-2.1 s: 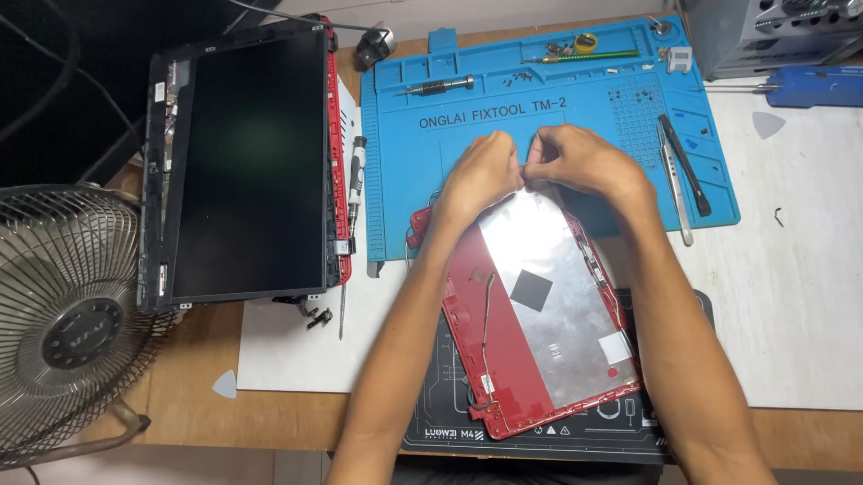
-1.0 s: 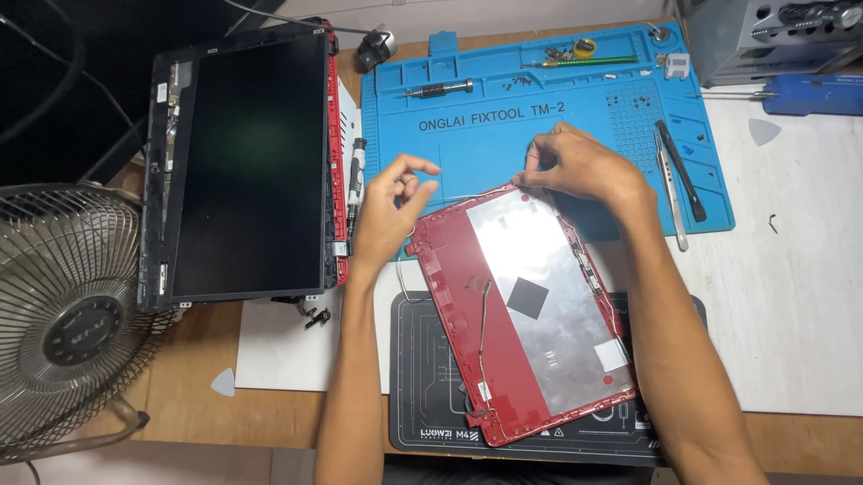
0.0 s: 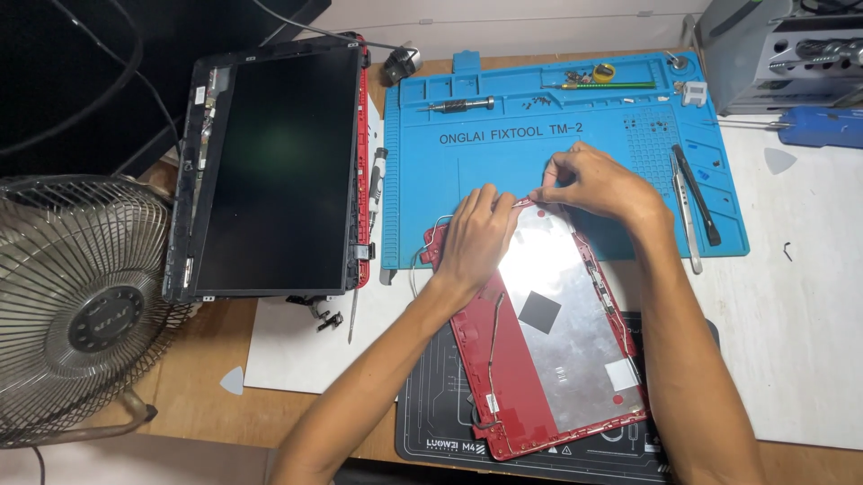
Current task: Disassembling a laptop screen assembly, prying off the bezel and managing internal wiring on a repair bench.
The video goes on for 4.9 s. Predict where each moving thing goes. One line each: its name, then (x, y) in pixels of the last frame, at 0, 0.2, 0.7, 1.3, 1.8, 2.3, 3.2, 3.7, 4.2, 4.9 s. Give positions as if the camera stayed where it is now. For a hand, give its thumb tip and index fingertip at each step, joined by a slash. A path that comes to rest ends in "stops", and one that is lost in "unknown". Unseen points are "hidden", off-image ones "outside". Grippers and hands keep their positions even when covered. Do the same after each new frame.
thin white antenna wire: (519, 203) (518, 203) (519, 204) (521, 203) (516, 205) (509, 206) (503, 208) (502, 209) (502, 209) (491, 214)
left hand: (518, 209)/(507, 212) (514, 209)/(506, 211) (510, 213)/(505, 217) (512, 216)/(510, 215) (510, 214)/(502, 217) (505, 213)/(498, 215) (496, 217)/(492, 221) (492, 221)/(488, 227) (493, 225)/(491, 231) (486, 220)/(479, 225)
right hand: (542, 201)/(549, 194) (540, 201)/(548, 194) (539, 201)/(545, 193) (542, 200)/(549, 193) (537, 204)/(548, 192) (532, 208)/(546, 192) (526, 205)/(542, 190) (526, 206)/(536, 190) (520, 201)/(534, 188) (507, 211)/(526, 195)

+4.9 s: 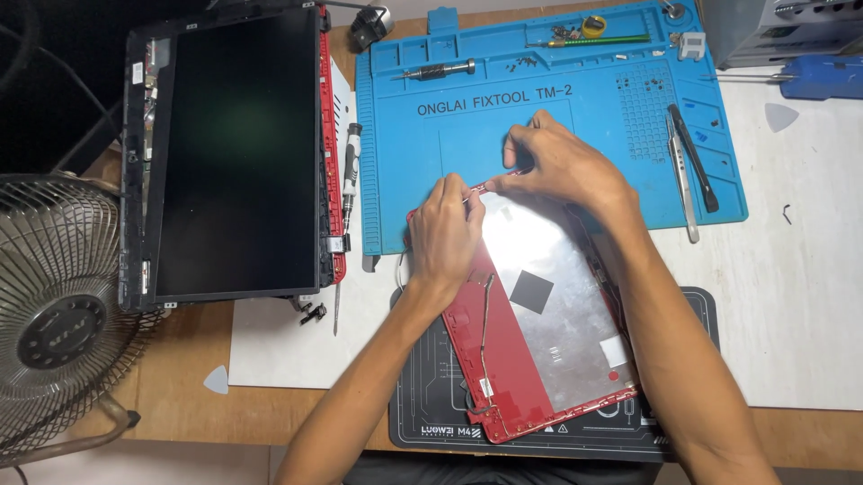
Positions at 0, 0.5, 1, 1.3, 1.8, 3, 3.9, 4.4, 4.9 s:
red laptop lid cover with silver foil: (525, 309) (521, 306) (521, 306) (522, 307) (521, 308) (520, 308) (518, 299) (510, 301) (495, 319)
thin white antenna wire: (476, 190) (466, 188) (460, 187) (461, 191) (450, 194) (454, 194) (451, 187) (457, 184) (472, 192)
left hand: (470, 198)/(463, 203) (464, 191)/(456, 194) (449, 187)/(444, 196) (451, 198)/(445, 206) (447, 199)/(445, 206) (448, 201)/(443, 203) (440, 193)/(440, 197) (446, 191)/(444, 194) (460, 197)/(455, 201)
right hand: (493, 187)/(513, 167) (482, 190)/(499, 176) (487, 191)/(500, 178) (485, 191)/(500, 176) (458, 198)/(477, 183) (460, 202)/(477, 187) (462, 190)/(486, 176) (477, 183)/(499, 175) (489, 207)/(515, 194)

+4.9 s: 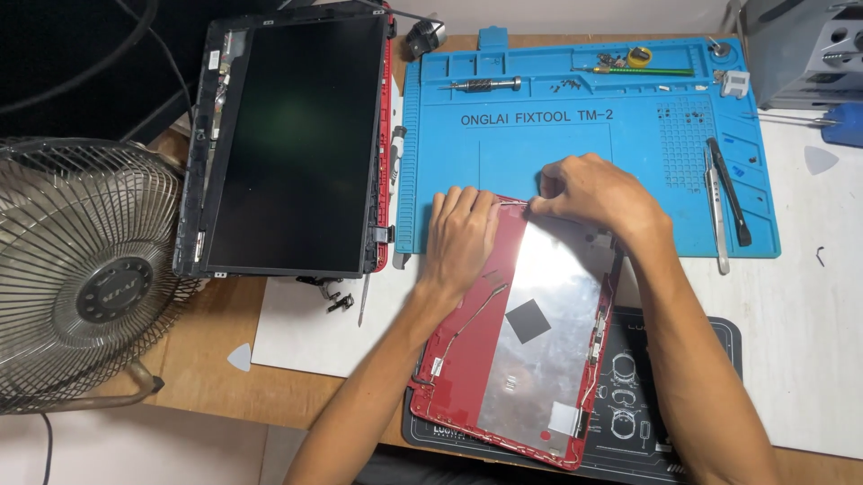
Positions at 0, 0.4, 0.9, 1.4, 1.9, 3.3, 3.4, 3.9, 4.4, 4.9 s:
right hand: (525, 218)/(550, 209) (523, 217)/(550, 209) (530, 210)/(555, 208) (541, 205)/(552, 209) (533, 205)/(550, 209) (526, 208)/(538, 207) (525, 208)/(538, 208) (515, 214)/(534, 207) (510, 208)/(534, 204) (509, 204)/(530, 202)

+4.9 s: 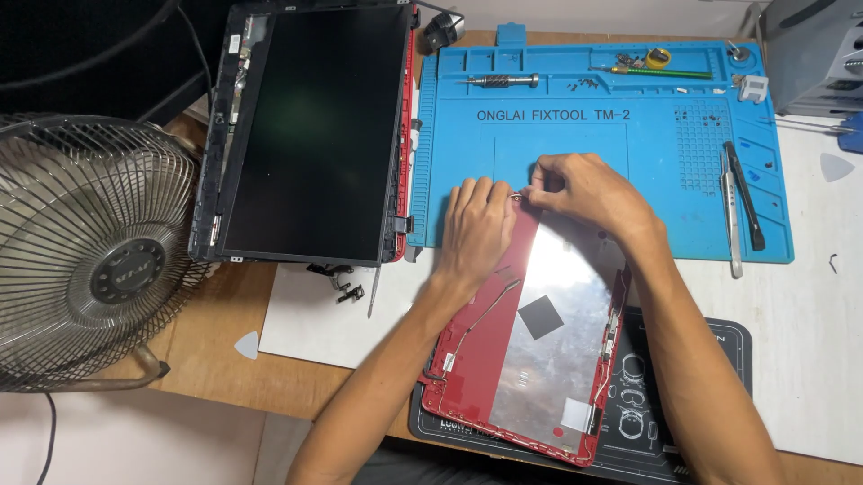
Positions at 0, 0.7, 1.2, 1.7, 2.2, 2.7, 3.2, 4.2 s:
left hand: (507, 200)/(504, 202) (505, 196)/(494, 206) (498, 202)/(495, 208) (493, 199)/(494, 206) (489, 200)/(492, 206) (492, 200)/(494, 203) (511, 197)/(505, 199) (511, 195)/(502, 201)
right hand: (523, 201)/(544, 200) (521, 198)/(541, 199) (524, 198)/(541, 198) (528, 191)/(537, 198) (532, 201)/(537, 199) (532, 202)/(537, 201) (536, 202)/(537, 200) (545, 188)/(542, 195)

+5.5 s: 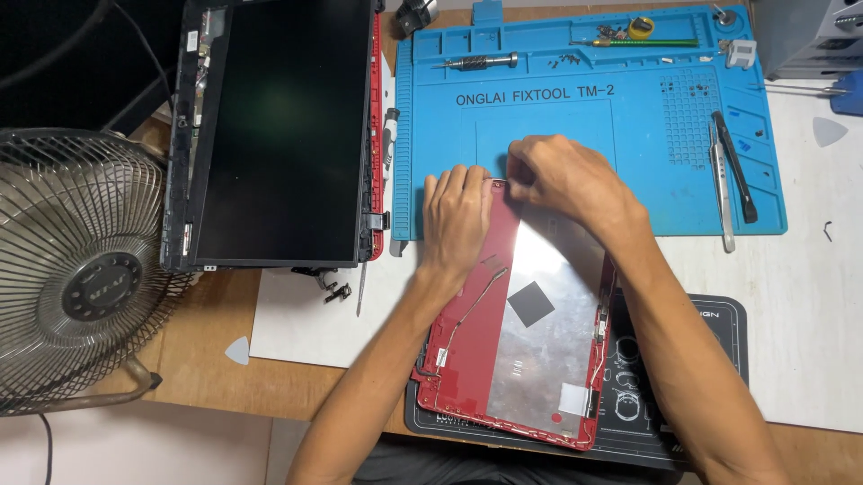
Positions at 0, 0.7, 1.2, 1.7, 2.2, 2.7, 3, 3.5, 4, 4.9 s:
thin white antenna wire: (496, 181) (484, 179) (484, 179) (487, 180) (485, 178) (482, 179) (479, 178) (480, 180) stops
left hand: (489, 181)/(484, 184) (471, 194)/(473, 183) (477, 184)/(474, 184) (478, 178)/(475, 186) (478, 179)/(478, 184) (470, 189)/(477, 185) (464, 194)/(472, 188) (475, 194)/(476, 188) (466, 207)/(475, 198) (466, 203)/(471, 201)
right hand: (507, 196)/(521, 180) (498, 184)/(508, 173) (496, 180)/(502, 176) (498, 176)/(505, 178) (495, 179)/(504, 180) (488, 183)/(502, 179) stops

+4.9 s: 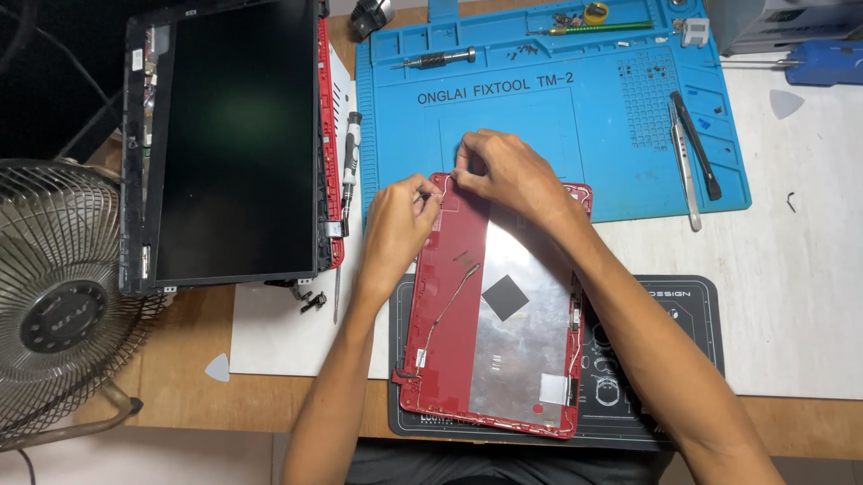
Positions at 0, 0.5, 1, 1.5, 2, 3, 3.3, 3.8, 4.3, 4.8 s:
right hand: (455, 179)/(468, 171) (453, 177)/(465, 174) (448, 181)/(464, 174) (448, 181)/(464, 174) (447, 183)/(464, 176) (448, 199)/(462, 177) stops

